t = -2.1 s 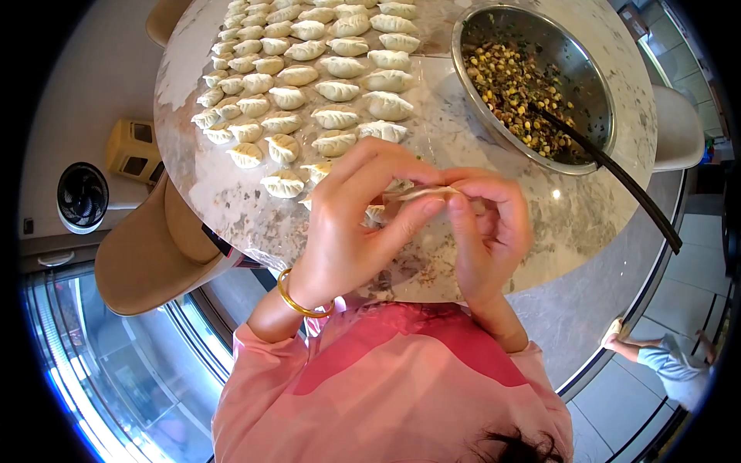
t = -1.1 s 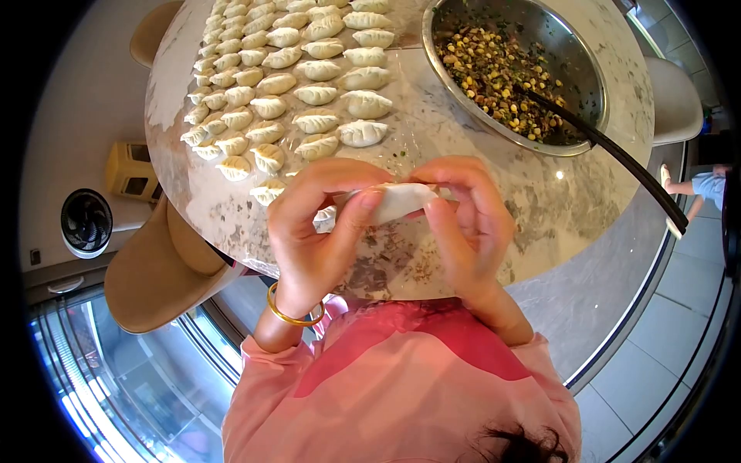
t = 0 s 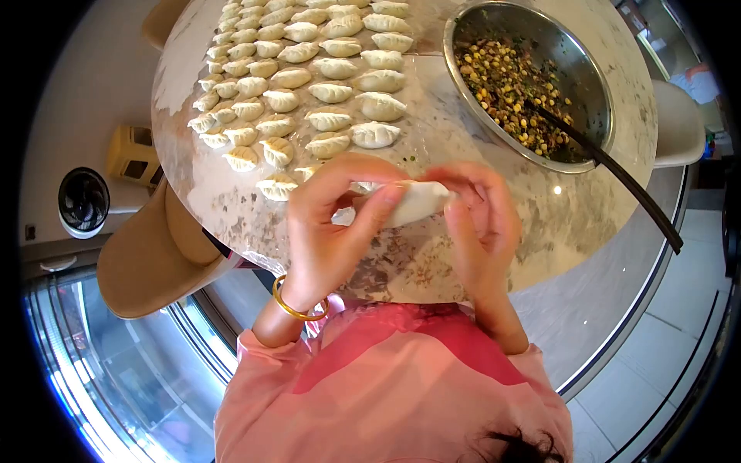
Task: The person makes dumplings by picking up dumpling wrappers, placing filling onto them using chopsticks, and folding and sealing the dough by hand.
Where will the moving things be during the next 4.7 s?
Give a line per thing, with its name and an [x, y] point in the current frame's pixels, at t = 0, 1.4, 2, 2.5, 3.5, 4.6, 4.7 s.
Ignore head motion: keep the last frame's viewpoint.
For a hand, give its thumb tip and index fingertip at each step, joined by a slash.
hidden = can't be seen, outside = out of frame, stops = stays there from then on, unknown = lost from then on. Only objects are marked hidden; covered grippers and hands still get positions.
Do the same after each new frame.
pleated dumpling: [415, 200] [423, 198] [437, 189] [433, 198] [426, 202] [390, 161] [393, 160]
left hand: [392, 187]/[396, 176] [396, 189]/[395, 175] [398, 212]/[395, 180] [391, 209]/[390, 193] [395, 193]/[388, 185] [379, 149]/[379, 134] [382, 151]/[383, 135]
right hand: [446, 195]/[443, 180] [425, 198]/[417, 180] [461, 178]/[441, 160] [454, 186]/[435, 170] [449, 189]/[427, 175] [409, 161]/[415, 146] [409, 159]/[417, 146]

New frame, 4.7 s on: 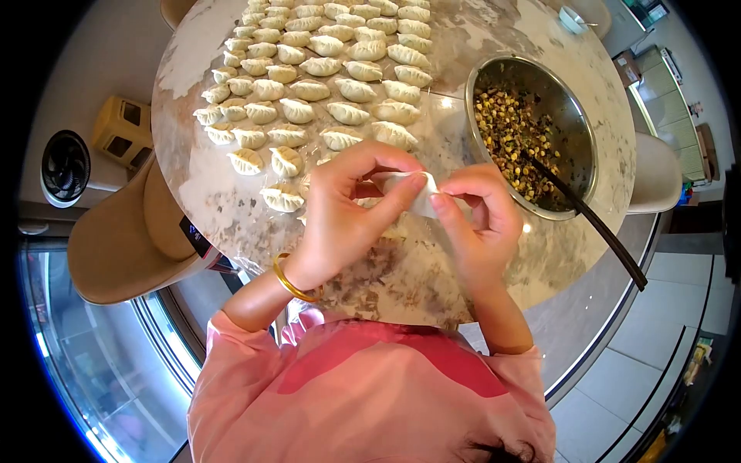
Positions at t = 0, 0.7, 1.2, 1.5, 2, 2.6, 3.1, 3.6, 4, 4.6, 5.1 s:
pleated dumpling: [419, 193] [429, 191] [429, 199] [428, 202] [422, 197] [428, 206] [427, 200] [426, 206] [428, 208] [426, 205] [417, 209]
left hand: [410, 183]/[412, 170] [417, 191]/[419, 178] [423, 198]/[423, 187] [422, 194]/[424, 184] [416, 196]/[418, 169] [419, 203]/[424, 186] [414, 189]/[420, 176] [399, 199]/[404, 182] [410, 197]/[413, 184] [407, 198]/[415, 183] [400, 201]/[402, 170]
right hand: [434, 195]/[444, 185] [438, 190]/[446, 179] [431, 199]/[446, 188] [431, 197]/[446, 182] [438, 196]/[442, 178] [433, 200]/[441, 189] [434, 188]/[438, 172] [439, 199]/[433, 183] [421, 208]/[431, 191] [429, 197]/[437, 185] [419, 206]/[422, 193]

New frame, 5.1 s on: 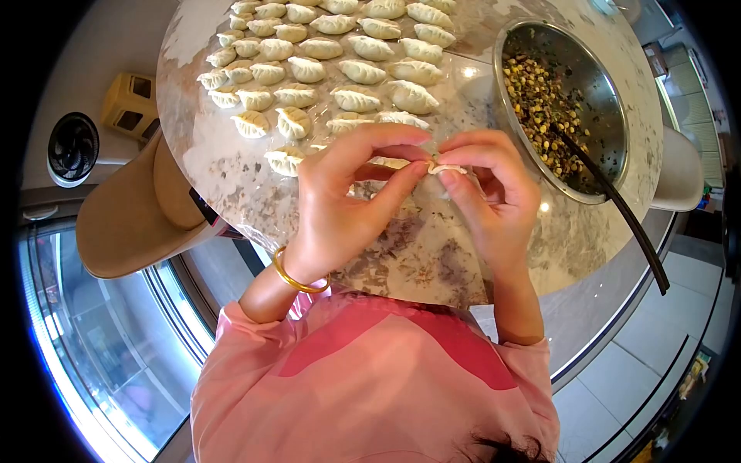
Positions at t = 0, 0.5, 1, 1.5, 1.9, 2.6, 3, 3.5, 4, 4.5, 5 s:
pleated dumpling: [435, 177] [437, 172] [434, 170] [430, 165] [433, 169] [422, 164] [429, 172] [418, 171] [425, 175] stops
left hand: [416, 167]/[420, 131] [421, 164]/[413, 125] [439, 175]/[437, 129] [415, 156]/[421, 138] [416, 162]/[430, 139] [409, 150]/[414, 140] [420, 163]/[422, 150] [413, 158]/[414, 150] [419, 172]/[427, 155] [417, 162]/[423, 156] [439, 202]/[444, 109]
right hand: [438, 175]/[442, 159] [445, 167]/[452, 157] [454, 166]/[451, 154] [450, 168]/[457, 152] [446, 170]/[456, 161] [444, 165]/[451, 147] [442, 168]/[450, 158] [441, 167]/[447, 158] [444, 172]/[447, 157] [437, 171]/[446, 165] [443, 168]/[446, 161]

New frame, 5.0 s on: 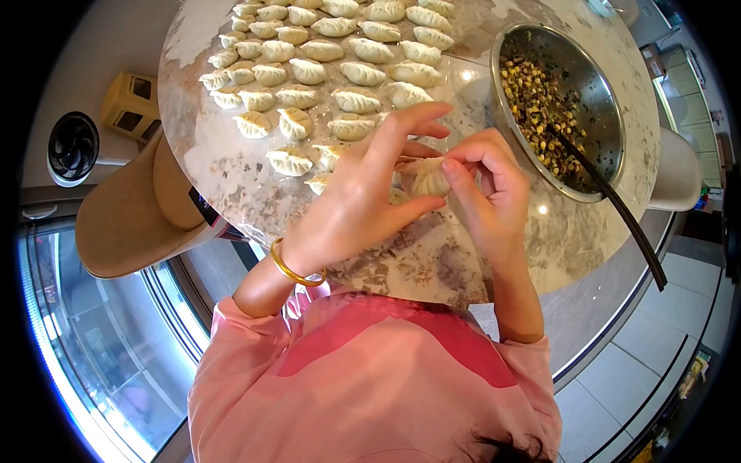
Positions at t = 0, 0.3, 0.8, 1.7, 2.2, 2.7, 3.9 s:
pleated dumpling: [426, 176] [431, 169] [433, 167] [444, 178] [431, 160] [442, 161] [448, 164]
left hand: [439, 200]/[443, 109] [434, 192]/[444, 96] [429, 201]/[431, 138] [432, 219]/[430, 129] [418, 194]/[389, 90] [415, 187]/[380, 82] [416, 184]/[426, 118]
right hand: [442, 167]/[445, 160] [446, 166]/[454, 131] [435, 183]/[433, 153] [425, 198]/[440, 142] [426, 203]/[447, 106] [433, 200]/[452, 122] [438, 196]/[459, 131]

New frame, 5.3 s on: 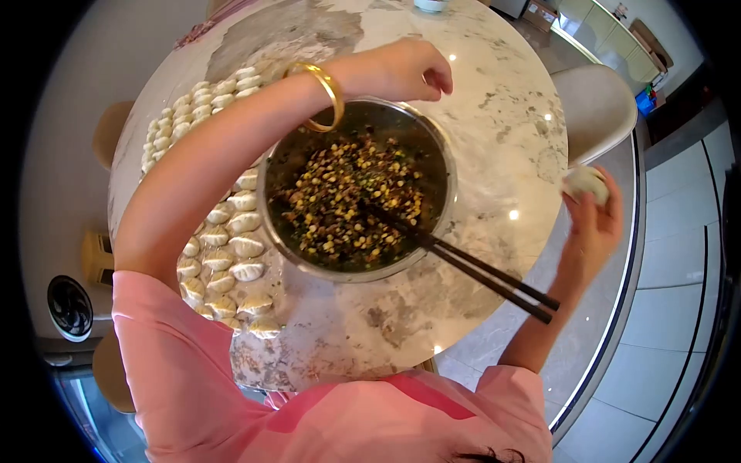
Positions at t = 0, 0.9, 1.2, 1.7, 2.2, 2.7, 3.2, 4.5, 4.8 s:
pleated dumpling: [585, 185] [515, 152] [516, 153] [517, 154] [514, 153] [604, 179] [397, 410] [236, 339] [225, 344]
round dumpling wrapper: hidden [439, 135] [439, 135] [439, 135] [441, 129] [475, 95] [326, 338] [226, 322] [228, 328]
left hand: [439, 92]/[444, 86] [425, 127]/[430, 113] [430, 127]/[433, 111] [428, 124]/[435, 115] [439, 122]/[441, 110] [498, 66]/[489, 65] [274, 326]/[298, 280] [209, 330]/[224, 314] [202, 330]/[221, 316]
right hand: [582, 188]/[598, 166] [508, 160]/[525, 137] [504, 163]/[526, 138] [504, 164]/[528, 139] [503, 164]/[526, 138] [606, 182]/[617, 165] [403, 422]/[403, 376] [237, 340]/[238, 320] [220, 328]/[229, 302]

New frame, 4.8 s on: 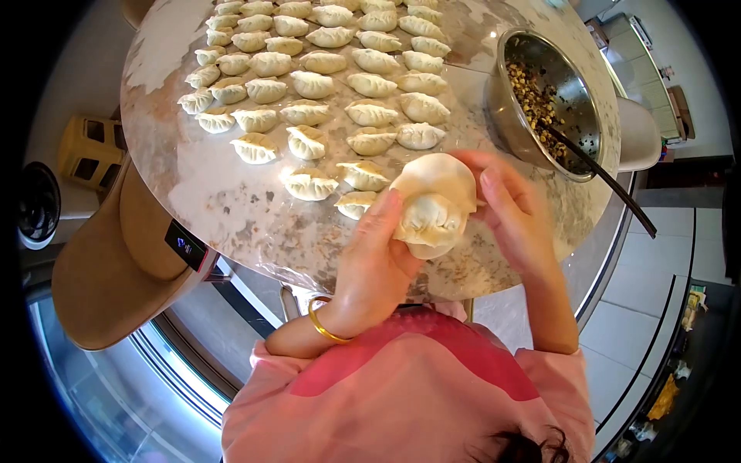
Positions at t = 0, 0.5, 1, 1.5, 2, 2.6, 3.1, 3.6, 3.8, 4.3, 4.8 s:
pleated dumpling: [431, 220] [452, 213] [469, 221] [461, 212] [464, 213] [481, 204] [486, 208] [475, 211] [477, 218] [489, 221] hidden
round dumpling wrapper: [434, 197] [451, 212] [464, 215] [462, 211] [465, 212] [478, 207] [480, 210] [472, 212] [472, 217] [483, 221] [480, 220]
left hand: [388, 193]/[423, 177] [412, 191]/[444, 179] [427, 190]/[463, 183] [431, 183]/[464, 173] [436, 185]/[466, 175] [465, 195]/[476, 179] [486, 218]/[486, 183] [479, 217]/[470, 188] [475, 229]/[472, 193] [478, 223]/[485, 205] [474, 218]/[480, 204]
right hand: [471, 187]/[456, 158] [456, 232]/[462, 207] [472, 236]/[480, 211] [467, 254]/[477, 237] [467, 256]/[477, 240] [483, 222]/[499, 212] [497, 206]/[509, 186] [486, 222]/[499, 206] [488, 223]/[501, 208] [490, 223]/[504, 206] [490, 215]/[504, 208]

